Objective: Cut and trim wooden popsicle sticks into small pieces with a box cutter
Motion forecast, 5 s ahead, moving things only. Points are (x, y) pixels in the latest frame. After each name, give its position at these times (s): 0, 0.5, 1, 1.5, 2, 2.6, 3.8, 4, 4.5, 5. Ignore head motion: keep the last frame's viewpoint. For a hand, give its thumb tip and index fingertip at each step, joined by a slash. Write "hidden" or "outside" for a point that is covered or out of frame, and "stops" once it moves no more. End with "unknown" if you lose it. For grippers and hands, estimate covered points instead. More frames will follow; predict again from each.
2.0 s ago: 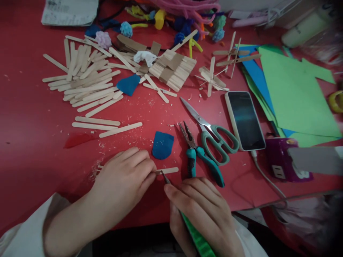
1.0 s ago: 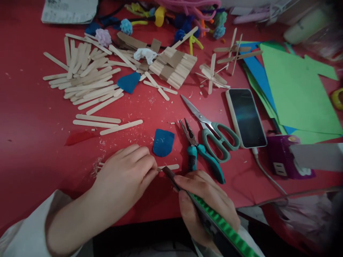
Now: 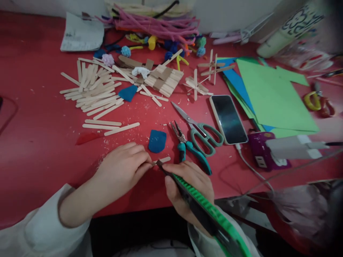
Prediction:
green box cutter: (206, 212) (247, 217) (229, 229) (210, 227) (196, 222) (193, 225) (207, 212) (211, 214) (216, 218) (225, 217)
wooden popsicle stick: (160, 161) (161, 173) (160, 169) stops
left hand: (150, 164)/(145, 168) (147, 172)/(146, 174) (150, 174)/(150, 175) (150, 172)/(149, 174) (149, 169)/(146, 177) (150, 169)/(146, 177) (149, 168)/(148, 175) (143, 174)/(152, 169) (163, 213)/(161, 177) (160, 219)/(165, 178)
right hand: (169, 177)/(165, 171) (208, 187)/(210, 179) (191, 193)/(192, 189) (177, 191)/(173, 189) (173, 192)/(168, 191) (175, 196)/(169, 196) (177, 184)/(170, 184) (183, 188)/(177, 182) (183, 188)/(179, 183) (186, 187)/(180, 183)

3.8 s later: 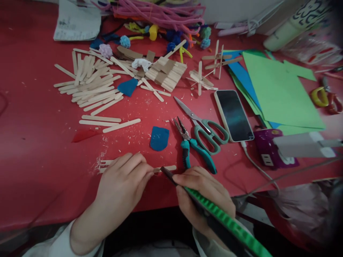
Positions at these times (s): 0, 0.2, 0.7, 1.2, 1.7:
green box cutter: (215, 216) (220, 219) (226, 223) (235, 222) (223, 220)
left hand: (150, 167)/(149, 174) (144, 173)/(154, 168) (166, 213)/(163, 176) (162, 219)/(167, 177) (157, 202)/(168, 178)
right hand: (181, 185)/(174, 185) (187, 189)/(182, 183) (187, 189)/(183, 183) (190, 188)/(184, 183) (185, 186)/(179, 183)

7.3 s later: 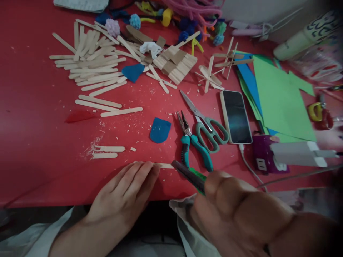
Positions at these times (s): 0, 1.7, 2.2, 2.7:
green box cutter: (199, 181) hidden hidden (180, 175)
wooden popsicle stick: (165, 166) (162, 159) stops

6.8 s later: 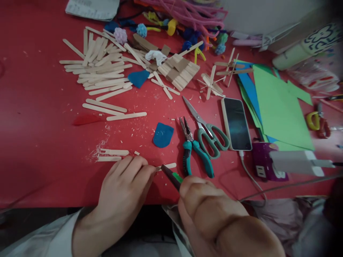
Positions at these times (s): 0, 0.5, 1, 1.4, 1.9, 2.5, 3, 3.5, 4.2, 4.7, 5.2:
green box cutter: hidden (231, 203) (258, 222) (175, 173) (154, 151) (154, 142) stops
wooden popsicle stick: (165, 167) (162, 168) (166, 169) (183, 90) (170, 93) (181, 104) (167, 75) (140, 54) (152, 47) (161, 43) (163, 41)
gray-green handled scissors: (205, 126) (205, 126) (205, 126) (205, 126) (205, 126) (205, 126) (199, 124) (204, 111) (197, 139) stops
left hand: (149, 171)/(153, 172) (149, 170)/(151, 171) (151, 167)/(147, 172) (171, 102)/(174, 102) (168, 100)/(159, 102) (187, 107)/(174, 108) (168, 79)/(149, 93) (137, 47)/(119, 70) unknown

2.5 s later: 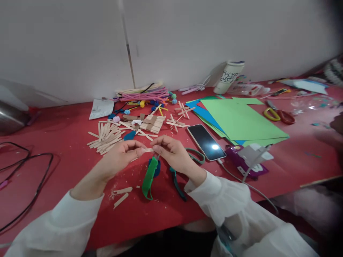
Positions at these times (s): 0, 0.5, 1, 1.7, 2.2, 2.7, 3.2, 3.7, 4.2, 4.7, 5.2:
wooden popsicle stick: (148, 150) (140, 139) (125, 137) (130, 133) (133, 130) (133, 130) (136, 132) stops
gray-green handled scissors: (192, 155) (179, 152) (176, 143) (165, 164) (164, 164) (163, 164) (164, 166) (164, 167) (162, 168) (161, 167) (161, 166)
left hand: (148, 152)/(146, 152) (140, 141)/(135, 148) (123, 138)/(119, 145) unknown
right hand: (153, 146)/(151, 146) (186, 155)/(183, 149) (176, 146)/(174, 138) (160, 163)/(154, 162) (161, 160)/(151, 163) (161, 157)/(151, 164) (158, 161)/(152, 166) (155, 166)/(153, 168) (152, 169)/(151, 172) (153, 171)/(152, 170) (153, 169)/(153, 168)

